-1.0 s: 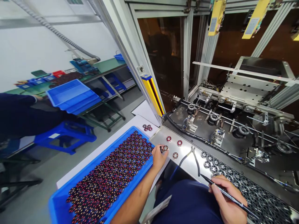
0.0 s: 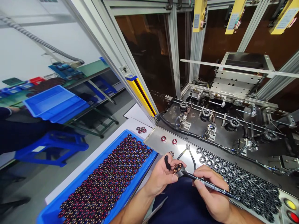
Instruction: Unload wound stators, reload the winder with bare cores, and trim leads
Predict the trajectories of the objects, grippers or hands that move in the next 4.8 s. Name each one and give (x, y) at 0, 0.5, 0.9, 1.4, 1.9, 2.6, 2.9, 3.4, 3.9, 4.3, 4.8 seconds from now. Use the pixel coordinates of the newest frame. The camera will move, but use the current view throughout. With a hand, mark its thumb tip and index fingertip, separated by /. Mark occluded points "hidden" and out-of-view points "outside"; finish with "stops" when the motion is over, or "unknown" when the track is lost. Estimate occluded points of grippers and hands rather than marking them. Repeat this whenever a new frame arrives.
black marker pen: (210, 185) (214, 186) (214, 186) (215, 183) (213, 181) (213, 178) (218, 180) (216, 179) (209, 174) (204, 177) (194, 176)
black pen cap: (167, 162) (155, 151) (156, 150) (166, 158) (171, 161) (172, 162) (171, 160) (175, 164) (179, 168) (185, 177) (181, 178)
copper-wound stator: (178, 169) (165, 150) (161, 147) stops
copper-wound stator: (171, 154) (171, 154) (171, 154) (171, 155) (183, 165) (184, 167) (183, 165) (169, 152) stops
left hand: (177, 180)/(169, 164) (167, 156)/(159, 152) (163, 152)/(159, 152) (174, 158)/(169, 157) (182, 170)/(173, 162) (183, 172)/(174, 164) (182, 168)/(173, 162) (171, 156)/(168, 154) (182, 171)/(185, 163) (186, 185)/(189, 175) (184, 184)/(185, 180)
right hand: (197, 181)/(194, 179) (202, 182)/(199, 183) (204, 180)/(201, 179) (204, 176)/(201, 176) (201, 177)/(199, 176) (201, 175)/(198, 173) (205, 176)/(202, 181) (206, 175)/(205, 175) (198, 172)/(197, 174) (192, 177)/(191, 178) (203, 173)/(199, 173)

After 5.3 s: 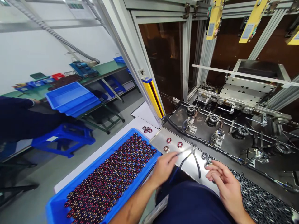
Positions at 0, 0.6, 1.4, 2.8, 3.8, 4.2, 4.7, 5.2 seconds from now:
black marker pen: (180, 153) (156, 134) stops
bare stator core: hidden hidden (215, 181) (206, 173) (204, 177) (197, 165) (191, 105) (190, 108)
left hand: (175, 157)/(178, 154) (158, 135)/(155, 134) (182, 157)/(181, 152) (206, 181)/(205, 167) (209, 190)/(211, 173) (204, 177)/(207, 163) (161, 142)/(158, 137) (166, 143)/(164, 139)
right hand: (213, 173)/(212, 163) (243, 205)/(241, 196) (213, 187)/(212, 181) (208, 178)/(206, 168) (212, 185)/(206, 189) (204, 176)/(200, 178) (190, 106)/(190, 107) (188, 109)/(189, 108)

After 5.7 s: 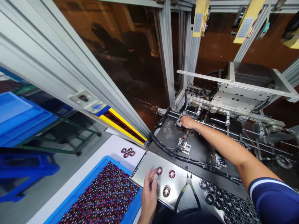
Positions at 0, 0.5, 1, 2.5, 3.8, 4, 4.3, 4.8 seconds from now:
bare stator core: hidden hidden hidden outside (208, 132) stops
left hand: (154, 178)/(151, 169) (148, 183)/(145, 173) (184, 199)/(186, 189) outside (198, 194)/(205, 186) (200, 194)/(205, 187) (202, 191)/(202, 188) (203, 193)/(205, 186)
right hand: (178, 125)/(180, 123) (188, 128)/(180, 124) (192, 129)/(183, 119) outside (207, 135)/(206, 132) (206, 135)/(206, 132) unknown

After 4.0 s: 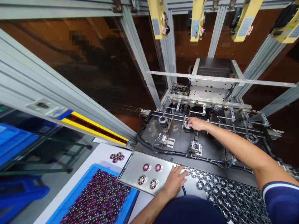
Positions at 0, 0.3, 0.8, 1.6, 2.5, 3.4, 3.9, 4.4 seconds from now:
bare stator core: (187, 171) (187, 171) (184, 173) (168, 190) outside (218, 131) stops
left hand: (185, 181)/(189, 174) (187, 178)/(187, 176) (184, 178)/(186, 172) (167, 201)/(168, 184) outside (199, 211)/(203, 206) (207, 223)/(213, 214) (211, 223)/(208, 213)

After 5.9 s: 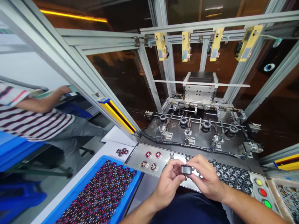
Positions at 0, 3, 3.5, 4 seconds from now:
bare stator core: (186, 169) (232, 130) stops
right hand: (190, 173)/(184, 166) (239, 138)/(230, 131) (248, 166)/(251, 154) (257, 218)/(266, 206)

